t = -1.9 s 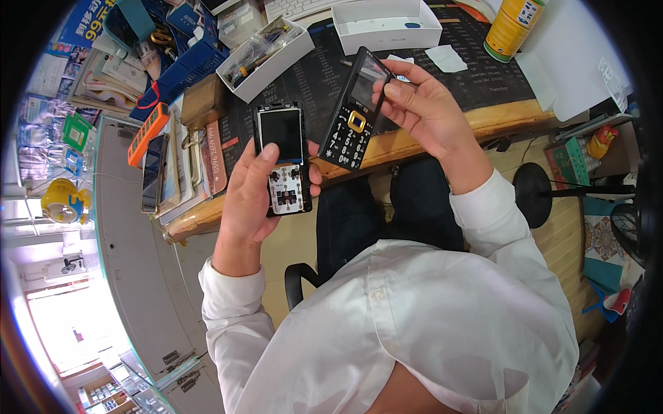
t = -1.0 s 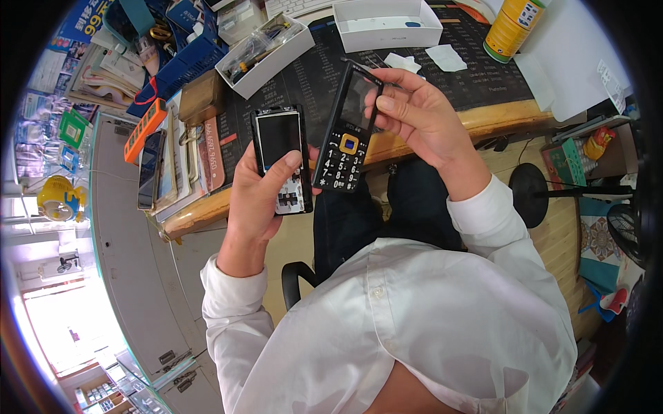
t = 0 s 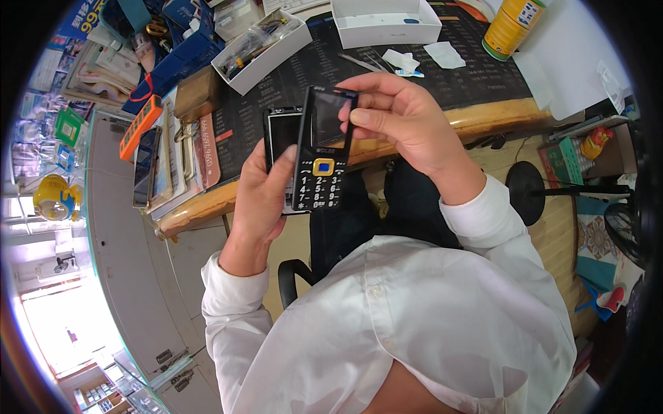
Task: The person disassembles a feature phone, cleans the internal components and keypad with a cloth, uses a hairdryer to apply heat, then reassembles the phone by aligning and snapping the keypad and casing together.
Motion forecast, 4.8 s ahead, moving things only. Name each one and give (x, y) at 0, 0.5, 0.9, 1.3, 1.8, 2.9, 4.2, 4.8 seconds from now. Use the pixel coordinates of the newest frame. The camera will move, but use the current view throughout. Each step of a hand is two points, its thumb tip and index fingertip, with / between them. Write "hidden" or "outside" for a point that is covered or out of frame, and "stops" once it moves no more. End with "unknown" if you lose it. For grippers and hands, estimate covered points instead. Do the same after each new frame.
black feature phone body: (284, 158) (301, 163) (301, 165) (301, 170) (302, 182) (327, 151) (330, 209) (322, 144)
black phone front casing with keypad: (324, 150) (302, 161) (302, 163) (301, 169) (303, 189) (330, 159) (333, 215) (319, 140)
left hand: (292, 146)/(303, 133) (269, 135)/(317, 138) (281, 139)/(315, 134) (280, 147)/(312, 139) (282, 189)/(313, 148) (296, 184)/(289, 156) (331, 219)/(298, 203) (294, 119)/(298, 131)
right hand: (356, 113)/(339, 89) (325, 129)/(311, 105) (323, 130)/(312, 106) (323, 133)/(308, 110) (333, 152)/(311, 131) (362, 134)/(350, 110) (337, 223)/(337, 193) (334, 158)/(316, 107)

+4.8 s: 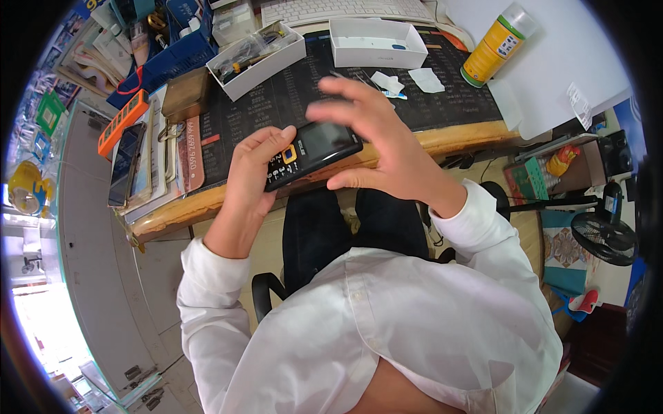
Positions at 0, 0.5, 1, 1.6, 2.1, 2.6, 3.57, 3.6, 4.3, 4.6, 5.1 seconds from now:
black feature phone body: (312, 154) (315, 165) (323, 182) (325, 185) (321, 175) (316, 156) (293, 148) (294, 148) (289, 144) (312, 164) (315, 171)
black phone front casing with keypad: (310, 150) (314, 159) (325, 189) (326, 189) (320, 168) (312, 138) (284, 143) (286, 143) (283, 142) (309, 161) (312, 167)
black and gold phone battery: hidden hidden hidden hidden hidden (309, 162) (299, 152) (300, 154) (341, 108) (327, 105) (327, 105)
left hand: (288, 127)/(290, 140) (312, 187)/(300, 147) (316, 202)/(301, 169) (322, 199)/(309, 170) (311, 189)/(298, 166) (260, 152)/(292, 138) (274, 155)/(306, 156) (277, 155)/(308, 157) (288, 164)/(279, 129) (313, 188)/(299, 141) (319, 194)/(307, 146)
right hand: (328, 166)/(319, 115) (340, 169)/(328, 143) (338, 188)/(327, 165) (335, 192)/(327, 167) (337, 177)/(327, 148) (344, 132)/(338, 126) (309, 139)/(309, 128) (311, 137)/(311, 130) (337, 101)/(341, 65) (318, 175)/(308, 142) (324, 176)/(324, 154)

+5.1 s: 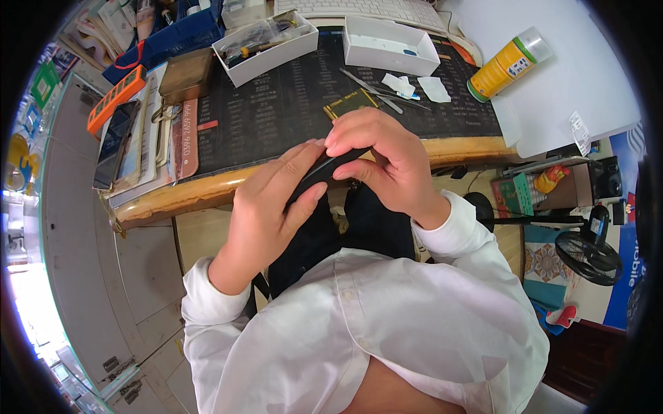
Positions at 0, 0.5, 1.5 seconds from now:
black feature phone body: (323, 170) (319, 170) (306, 129)
black phone front casing with keypad: (320, 166) (316, 166) (304, 127)
left hand: (322, 193)/(317, 143) (316, 194)/(308, 153) (282, 156)/(278, 122)
right hand: (333, 176)/(336, 153) (333, 182)/(324, 154) (347, 148)/(354, 72)

